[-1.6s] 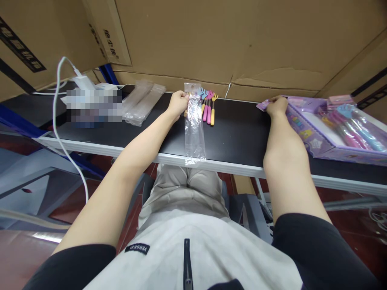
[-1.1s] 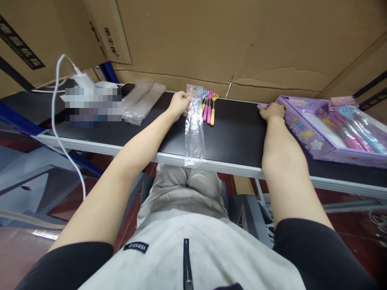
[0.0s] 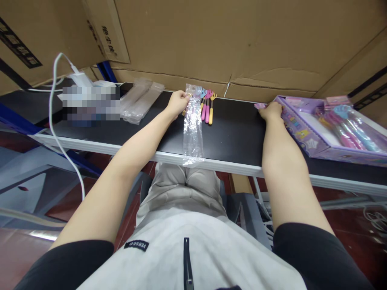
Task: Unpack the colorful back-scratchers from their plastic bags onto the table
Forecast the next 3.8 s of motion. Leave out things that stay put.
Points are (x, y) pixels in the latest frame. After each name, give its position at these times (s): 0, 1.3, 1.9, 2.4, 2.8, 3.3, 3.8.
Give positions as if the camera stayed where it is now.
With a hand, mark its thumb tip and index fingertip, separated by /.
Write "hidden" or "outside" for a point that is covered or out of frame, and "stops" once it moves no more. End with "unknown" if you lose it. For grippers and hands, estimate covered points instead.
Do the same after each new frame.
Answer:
clear plastic bag: (193, 125) (190, 123) (190, 124) (189, 123) (188, 121) (187, 121) (202, 96)
left hand: (186, 99)/(188, 99) (186, 98)/(186, 99) (185, 99)/(186, 100) (186, 98)/(186, 98) (185, 95)/(185, 96) (196, 97)/(190, 90) (196, 113)/(200, 95)
right hand: (261, 112)/(265, 109) (261, 110)/(265, 107) (260, 111)/(266, 108) (258, 111)/(266, 107) (226, 88)/(232, 72) (206, 94)/(201, 89) (223, 90)/(223, 79)

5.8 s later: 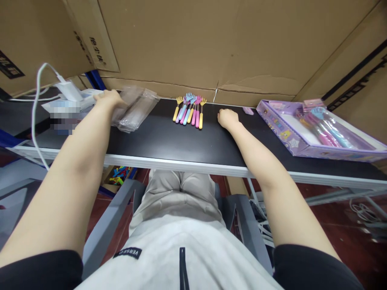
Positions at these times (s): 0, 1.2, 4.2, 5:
clear plastic bag: hidden hidden (272, 54) (223, 102)
blue back-scratcher: hidden hidden (258, 64) (215, 104)
small purple label card: hidden hidden (327, 20) (253, 93)
right hand: (220, 114)/(221, 115) (219, 114)/(221, 115) (249, 65)/(249, 73) (211, 96)/(213, 103)

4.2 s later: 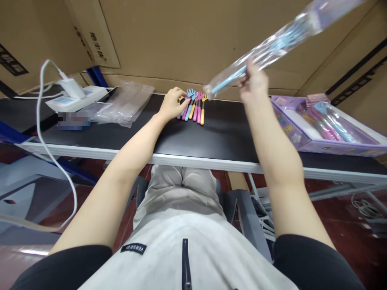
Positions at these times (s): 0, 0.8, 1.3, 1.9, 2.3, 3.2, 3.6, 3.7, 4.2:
clear plastic bag: (275, 47) (224, 97) (220, 101) (244, 94) (245, 93) (219, 126) (201, 135) (199, 135) (194, 140)
blue back-scratcher: (261, 57) (217, 100) (213, 102) (200, 92) (177, 94) (189, 106) (188, 110) (188, 110) hidden
small purple label card: (334, 10) (256, 88) (248, 92) (278, 96) (281, 94) (211, 96) (199, 99) (199, 99) (195, 103)
left hand: (190, 100)/(187, 100) (187, 107)/(187, 105) (187, 109)/(185, 108) (180, 92)/(177, 92) (184, 90)/(178, 91) (195, 101)/(192, 108) (196, 106)/(192, 111) (195, 106)/(191, 110) (195, 107)/(193, 108)
right hand: (251, 58)/(251, 67) (213, 92)/(214, 98) (224, 87)/(219, 98) (266, 100)/(267, 96) (270, 100)/(269, 96) (214, 99)/(216, 99) (201, 103)/(206, 104) (200, 104)/(206, 104) (200, 106)/(198, 103)

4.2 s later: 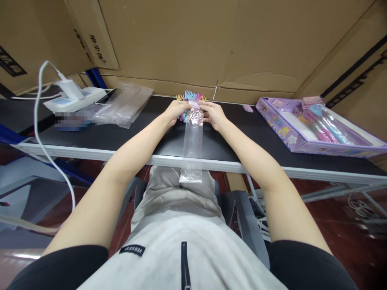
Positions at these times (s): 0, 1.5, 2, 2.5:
clear plastic bag: (193, 141) (182, 132) (184, 132) (183, 126)
small purple label card: (193, 105) hidden (246, 106) (248, 108)
left hand: (193, 108)/(192, 109) (188, 98)/(178, 102) (184, 101)/(178, 103) (186, 96)/(183, 100)

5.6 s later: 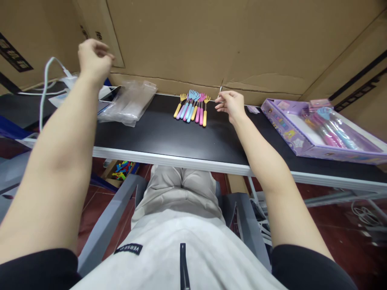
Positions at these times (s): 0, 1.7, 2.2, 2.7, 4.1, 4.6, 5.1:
clear plastic bag: (337, 127) hidden hidden (296, 68) (224, 104) (235, 101) (248, 99)
blue back-scratcher: (337, 129) hidden hidden (282, 75) (219, 104) (210, 98) (178, 87)
small pink label card: (319, 103) hidden hidden (363, 35) (254, 97) (270, 101) (280, 104)
left hand: (106, 62)/(108, 52) (177, 101)/(176, 94) (177, 102)/(178, 95) (189, 107)/(193, 102) (197, 106)/(191, 107) (186, 95)/(186, 95) (174, 82)/(172, 84)

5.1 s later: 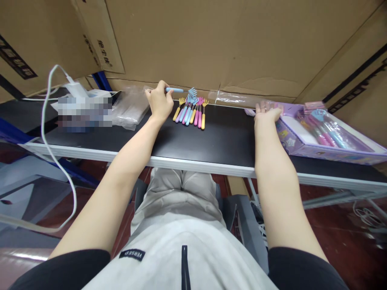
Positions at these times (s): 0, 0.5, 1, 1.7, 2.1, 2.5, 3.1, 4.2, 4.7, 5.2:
clear plastic bag: (245, 102) (241, 102) (230, 104) (195, 143) (190, 140) (194, 142) (184, 140) (186, 137) stops
blue back-scratcher: (177, 91) (185, 103) (188, 107) (189, 101) stops
small pink label card: (276, 107) (273, 105) (260, 98) (200, 104) (195, 105) (197, 106) (195, 108) (249, 102) hidden hidden
left hand: (173, 87)/(172, 88) (184, 108)/(183, 105) (185, 117)/(186, 115) (195, 108)/(193, 113) (188, 109)/(189, 112) (194, 111)/(192, 113) (188, 111)/(188, 113) (186, 111)/(185, 111) stops
right hand: (276, 109)/(275, 104) (274, 103)/(270, 99) (258, 97)/(255, 91) (199, 108)/(199, 110) (199, 106)/(204, 109) (200, 107)/(199, 103) (197, 107)/(202, 108) (251, 103)/(252, 99) unknown

